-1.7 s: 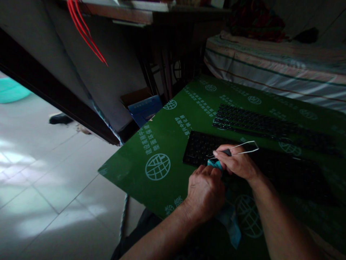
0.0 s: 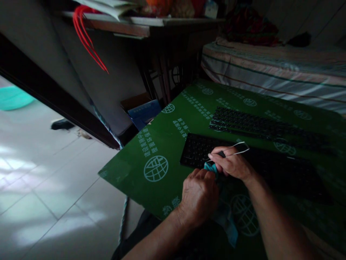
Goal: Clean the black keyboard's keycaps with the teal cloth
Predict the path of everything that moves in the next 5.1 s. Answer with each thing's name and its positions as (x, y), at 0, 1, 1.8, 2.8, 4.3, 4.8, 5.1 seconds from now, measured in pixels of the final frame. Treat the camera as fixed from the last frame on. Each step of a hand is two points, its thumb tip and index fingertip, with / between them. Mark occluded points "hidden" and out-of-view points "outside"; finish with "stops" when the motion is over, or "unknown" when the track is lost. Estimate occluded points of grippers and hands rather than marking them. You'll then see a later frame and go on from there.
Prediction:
wire keycap puller with dark handle: (223, 154) (223, 153) (222, 154) (234, 151) (230, 155) (231, 161) (230, 161)
left hand: (210, 185)/(213, 184) (216, 183)/(218, 183) (210, 182)/(214, 182) (216, 182)/(219, 183) (213, 178)/(215, 172) (209, 176)/(214, 172) (210, 177)/(215, 173)
right hand: (210, 156)/(214, 165) (211, 156)/(210, 162) (210, 158)/(209, 164) (218, 152)/(221, 160) (216, 155)/(216, 162) (217, 159)/(215, 163) (217, 158)/(216, 164)

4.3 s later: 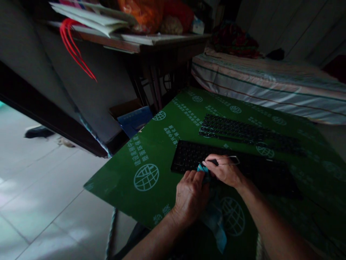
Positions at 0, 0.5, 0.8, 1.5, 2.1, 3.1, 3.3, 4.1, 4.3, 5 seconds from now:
teal cloth: (214, 217) (215, 218) (215, 217) (217, 222) (217, 222) (217, 223) (219, 222) stops
wire keycap puller with dark handle: (217, 162) (218, 167) (218, 167) (224, 168) (225, 168) (225, 168) (225, 167) (226, 165) (229, 165) (230, 164)
left hand: (203, 185)/(204, 178) (199, 183)/(204, 179) (200, 183)/(205, 180) (205, 191)/(209, 189) (205, 190)/(209, 188) (207, 189)/(209, 190) (209, 186)/(211, 187) (208, 190)/(211, 192) (211, 191)/(214, 193) (211, 187)/(215, 186)
right hand: (205, 162)/(205, 168) (206, 166)/(205, 169) (206, 165)/(206, 170) (210, 166)/(211, 173) (211, 167)/(213, 174) (211, 166)/(212, 173) (212, 165)/(212, 170) (213, 165)/(216, 173) (216, 165)/(219, 173) (216, 164)/(220, 172)

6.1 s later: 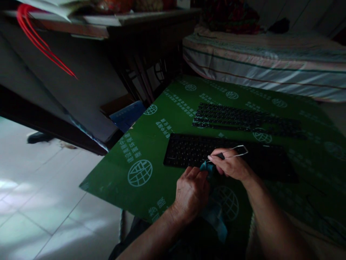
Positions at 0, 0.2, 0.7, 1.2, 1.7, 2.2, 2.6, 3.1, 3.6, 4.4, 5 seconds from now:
teal cloth: (213, 212) (214, 212) (213, 211) (217, 213) (216, 213) (215, 214) (214, 211) (218, 215) stops
wire keycap puller with dark handle: (223, 155) (222, 155) (222, 155) (227, 154) (228, 153) (225, 155) (223, 154) (227, 154) (228, 154) (233, 151) (229, 153)
left hand: (203, 180)/(208, 180) (206, 177)/(209, 178) (204, 178)/(207, 179) (209, 180)/(212, 182) (210, 177)/(212, 179) (207, 180)/(210, 183) (206, 174)/(209, 177) (212, 179)/(215, 182) (211, 180)/(214, 182) (218, 178)/(219, 181) (212, 180)/(214, 183)
right hand: (209, 157)/(213, 165) (209, 155)/(213, 163) (208, 156)/(213, 165) (213, 157)/(215, 163) (214, 154)/(218, 162) (211, 158)/(214, 164) (209, 155)/(213, 162) (214, 155)/(217, 162) (214, 156)/(216, 162) (220, 154)/(222, 160) (215, 156)/(218, 162)

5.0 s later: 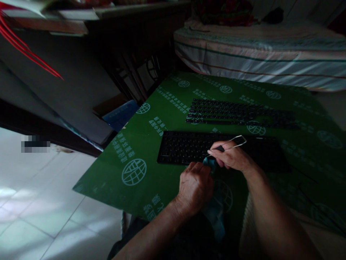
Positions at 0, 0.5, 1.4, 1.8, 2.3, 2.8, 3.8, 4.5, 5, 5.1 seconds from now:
teal cloth: (214, 209) (213, 206) (217, 211) (220, 213) (220, 211) (219, 211) (219, 209) stops
wire keycap puller with dark handle: (222, 148) (221, 147) (226, 146) (229, 147) (234, 143) (232, 144) (236, 152) (236, 151) (233, 153) (232, 154)
left hand: (206, 176)/(208, 179) (206, 170)/(207, 173) (213, 174)/(215, 176) (217, 178)/(218, 180) (221, 174)/(221, 176) (218, 173)/(219, 176) (216, 173)/(218, 169) (217, 169)/(218, 170) (212, 172)/(214, 173) (210, 172)/(212, 173)
right hand: (208, 152)/(212, 157) (208, 149)/(210, 154) (213, 150)/(216, 156) (216, 152)/(220, 157) (220, 147)/(223, 152) (219, 150)/(223, 156) (222, 153)/(224, 160) (221, 151)/(221, 156) (218, 154)/(222, 162) (217, 155)/(219, 161)

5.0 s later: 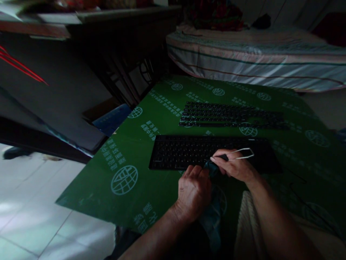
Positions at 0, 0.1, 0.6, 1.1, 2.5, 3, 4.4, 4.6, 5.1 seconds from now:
teal cloth: (212, 216) (211, 216) (210, 214) (213, 215) (216, 214) (215, 215) (218, 216) stops
wire keycap puller with dark handle: (226, 157) (225, 158) (222, 157) (228, 154) (232, 153) (229, 156) (233, 154) (235, 154) (238, 150)
left hand: (205, 177)/(208, 178) (204, 177)/(206, 178) (203, 174)/(205, 176) (211, 173)/(212, 176) (216, 172)/(217, 174) (212, 176)/(213, 179) (218, 176)/(219, 179) (219, 178)/(220, 181) (223, 173)/(223, 176)
right hand: (211, 159)/(215, 166) (210, 159)/(212, 165) (209, 158)/(210, 164) (213, 155)/(215, 161) (218, 153)/(221, 160) (216, 157)/(218, 163) (219, 156)/(221, 162) (221, 156)/(223, 162) (224, 152)/(226, 158)

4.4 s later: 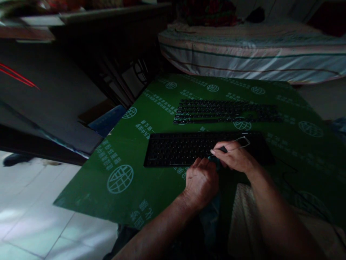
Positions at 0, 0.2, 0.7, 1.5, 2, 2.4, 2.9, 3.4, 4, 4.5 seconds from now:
wire keycap puller with dark handle: (225, 149) (227, 148) (230, 145) (228, 147) (226, 147) (225, 147) (232, 146) (231, 146) (236, 144) (231, 145)
left hand: (212, 171)/(213, 174) (212, 173)/(214, 176) (217, 168)/(217, 171) (213, 171)/(213, 174) (212, 169)/(213, 171) (211, 170)/(212, 172) (219, 173)/(219, 176) (216, 172)/(217, 174) (215, 169)/(217, 170) (216, 166)/(217, 168)
right hand: (212, 151)/(214, 157) (214, 152)/(216, 157) (216, 147)/(219, 153) (215, 150)/(217, 156) (213, 150)/(215, 156) (212, 150)/(214, 155) (218, 147)/(221, 154) (217, 149)/(220, 155) (221, 146)/(225, 155) (218, 146)/(220, 152)

